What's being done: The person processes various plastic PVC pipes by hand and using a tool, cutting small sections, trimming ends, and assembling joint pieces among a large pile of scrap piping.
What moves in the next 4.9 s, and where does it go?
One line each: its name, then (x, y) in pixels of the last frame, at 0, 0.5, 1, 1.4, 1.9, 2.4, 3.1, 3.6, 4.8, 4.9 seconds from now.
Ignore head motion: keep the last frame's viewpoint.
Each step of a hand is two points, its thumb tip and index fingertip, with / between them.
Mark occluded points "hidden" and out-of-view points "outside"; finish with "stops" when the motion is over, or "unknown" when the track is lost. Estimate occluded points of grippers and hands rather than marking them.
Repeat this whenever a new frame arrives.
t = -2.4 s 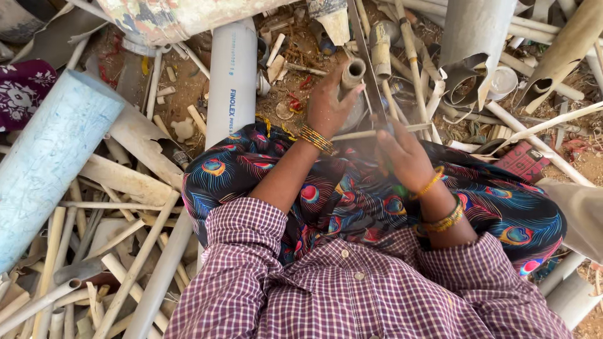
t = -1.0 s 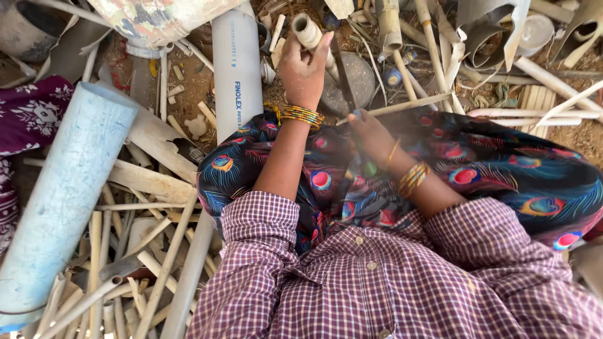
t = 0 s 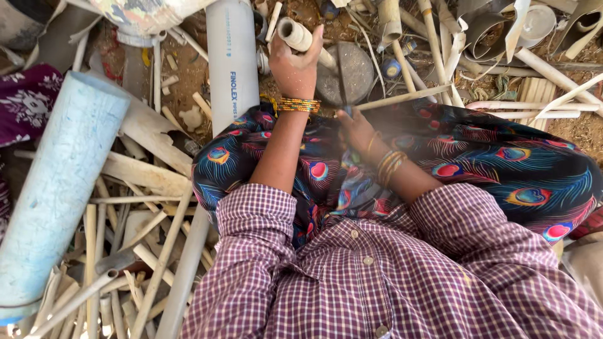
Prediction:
cream pipe with coupling: (308, 44) (300, 40) (288, 54) (305, 54) (304, 57) (310, 56) (316, 60) (314, 61) (318, 65) (322, 66)
long knife with blue-green handle: (343, 94) (333, 84) (358, 75) (363, 69) (369, 56) (315, 72) (328, 73) (331, 69) (345, 81) (335, 89)
left hand: (321, 29)/(298, 32) (318, 35)/(301, 35) (289, 52)/(285, 49) (292, 65)/(284, 65) (300, 71)/(288, 63) (302, 75)/(285, 49) (289, 78)/(279, 58) (298, 80)/(287, 58) (305, 84)/(292, 62) (305, 84)/(292, 62)
right hand: (336, 114)/(336, 116) (333, 110)/(333, 112) (341, 99)/(351, 87) (352, 107)/(358, 83) (359, 102)/(362, 83) (342, 121)/(350, 89) (345, 125)/(344, 104) (337, 115)/(338, 92) (341, 114)/(347, 89) (343, 114)/(349, 90)

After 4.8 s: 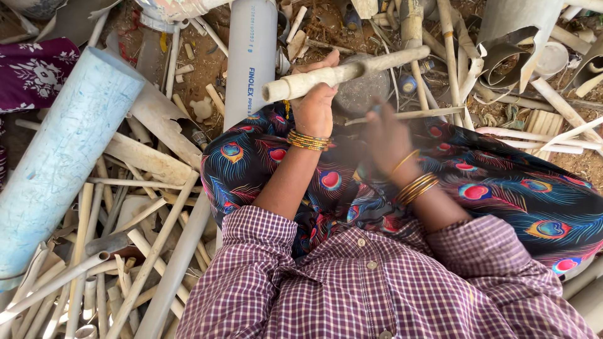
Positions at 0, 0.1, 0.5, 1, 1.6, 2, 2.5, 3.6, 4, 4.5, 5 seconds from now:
cream pipe with coupling: (347, 73) (350, 74) (346, 75) (342, 77) (349, 66) (350, 68) (353, 67) (352, 55) stops
long knife with blue-green handle: (371, 92) (360, 98) (361, 99) (375, 95) (365, 89) (337, 89) (340, 89) (358, 86) (351, 88) (341, 101) (400, 75)
left hand: (330, 90)/(321, 66) (331, 90)/(321, 66) (330, 93)/(320, 68) (326, 85)/(316, 67) (302, 65)/(304, 64) (304, 73)/(307, 67) (309, 72)/(311, 64) (296, 68)/(302, 61) (297, 69)/(303, 60) (292, 65)/(295, 59) (286, 63)/(285, 60)
right hand: (363, 124)/(372, 100) (365, 124)/(373, 101) (363, 129)/(366, 108) (362, 135)/(373, 111) (358, 125)/(363, 107) (363, 127)/(360, 113) (366, 121)/(345, 121) (366, 133)/(346, 131) (368, 133)/(349, 138) (364, 144)/(371, 121) (359, 132)/(375, 108)

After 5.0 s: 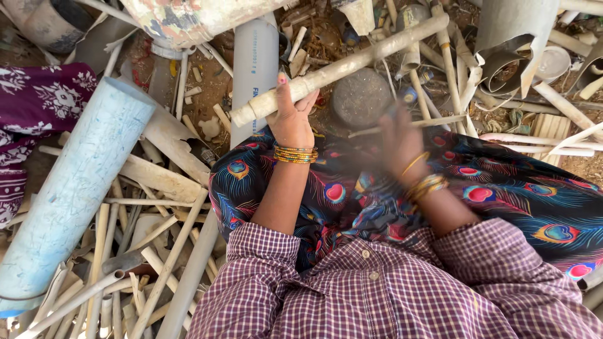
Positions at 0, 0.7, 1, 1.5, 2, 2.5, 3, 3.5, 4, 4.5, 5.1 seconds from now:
cream pipe with coupling: (341, 69) (346, 65) (340, 68) (342, 71) (342, 70) (347, 74) (334, 70) (327, 82) (314, 82) (317, 87) (320, 88)
long knife with blue-green handle: (390, 87) (349, 87) (365, 91) (364, 94) (389, 69) (399, 74) (355, 88) (450, 60) (449, 78) (348, 101) (404, 76)
left hand: (280, 82)/(280, 79) (288, 82)/(289, 81) (291, 84)/(290, 81) (293, 79)/(286, 73) (299, 79)/(298, 75) (323, 75)/(325, 76) (295, 81)/(288, 75) (266, 77)/(267, 74) (323, 100)/(324, 66) (320, 84)/(316, 82) (309, 86)/(312, 80)
right hand: (354, 143)/(368, 119) (363, 135)/(377, 104) (365, 132)/(374, 105) (380, 119)/(388, 105) (380, 116)/(390, 97) (391, 113)/(399, 92) (372, 123)/(378, 105) (437, 80)/(435, 78) (462, 70)/(439, 87) (365, 135)/(372, 118) (376, 120)/(395, 87)

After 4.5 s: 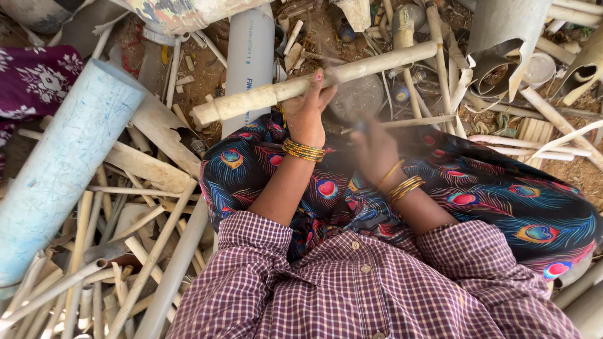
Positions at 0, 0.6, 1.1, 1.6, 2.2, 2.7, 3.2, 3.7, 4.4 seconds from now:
cream pipe with coupling: (317, 82) (319, 84) (328, 73) (292, 84) hidden hidden hidden hidden hidden
long knife with blue-green handle: (347, 99) (404, 74) (446, 68) (415, 68) (571, 150) (597, 120) (544, 108) (534, 112) (504, 83)
grey elbow joint with cream pipe stub: (405, 23) (405, 23) (405, 23) (405, 23) (405, 23) (405, 23) (405, 23) (407, 21) outside
left hand: (319, 79)/(315, 77) (308, 81)/(312, 76) (303, 78)/(310, 72) (283, 79)/(292, 73) (98, 164)/(90, 164) (391, 81)/(388, 69) (403, 41)/(381, 40) (401, 34)/(387, 40) outside
right hand: (363, 133)/(371, 116) (374, 118)/(395, 85) (418, 106)/(426, 81) (408, 101)/(401, 96) outside/(576, 140) (555, 142)/(568, 127) (528, 161)/(525, 130) (518, 167)/(525, 134) (482, 147)/(502, 113)

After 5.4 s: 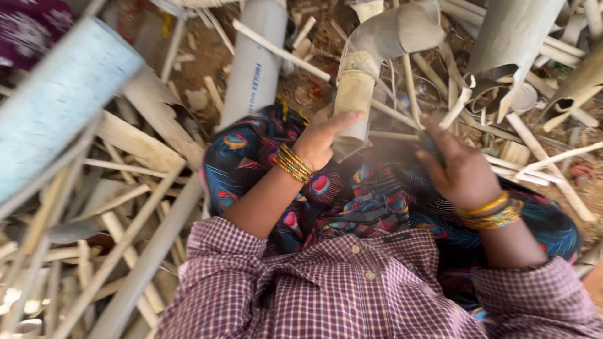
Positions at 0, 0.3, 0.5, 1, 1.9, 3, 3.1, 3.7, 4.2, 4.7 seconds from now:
long knife with blue-green handle: (413, 118) (402, 117) (440, 99) (401, 86) (486, 74) (437, 101) (433, 91) (430, 78) (433, 83) (387, 128)
grey elbow joint with cream pipe stub: (372, 45) (379, 56) (384, 57) (385, 67) (394, 70) (406, 72) (402, 64) (379, 42) (375, 44) (388, 57)
left hand: (355, 113)/(361, 107) (367, 129)/(368, 114) (369, 131)/(368, 118) (358, 116)/(374, 127) (350, 107)/(382, 123) (362, 134)/(377, 139) (367, 139)/(378, 130) (371, 127)/(350, 95) stops
right hand: (422, 155)/(430, 118) (415, 155)/(419, 127) (424, 146)/(431, 118) (419, 136)/(423, 106) (464, 120)/(488, 93) (458, 130)/(465, 105) (450, 131)/(460, 105) (429, 137)/(450, 114) (428, 137)/(442, 112) (406, 151)/(411, 120)

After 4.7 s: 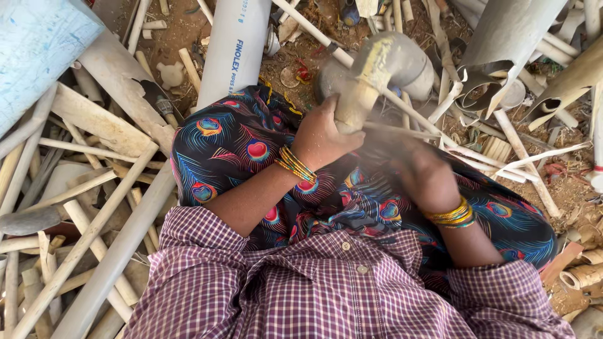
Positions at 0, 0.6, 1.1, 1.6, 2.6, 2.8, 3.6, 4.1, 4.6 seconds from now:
long knife with blue-green handle: (382, 132) (386, 107) (400, 113) (387, 118) (379, 106) (372, 93) (371, 106) (486, 95) (522, 97)
grey elbow joint with cream pipe stub: (386, 58) (389, 63) (389, 55) (383, 49) (382, 48) (381, 44) (381, 47) (420, 84) (452, 109)
left hand: (363, 133)/(345, 99) (365, 135)/(349, 105) (352, 123)/(359, 112) (330, 105)/(357, 119) (312, 99)/(362, 114) (306, 100)/(374, 109) (301, 96)/(373, 107) (326, 116)/(398, 144) (303, 75)/(362, 86)
right hand: (400, 156)/(407, 125) (400, 154)/(411, 121) (396, 158)/(406, 126) (385, 153)/(395, 123) (377, 148)/(394, 135) (377, 154)/(398, 138) (375, 156)/(395, 146) (467, 101)/(453, 90) (495, 101)/(488, 92)

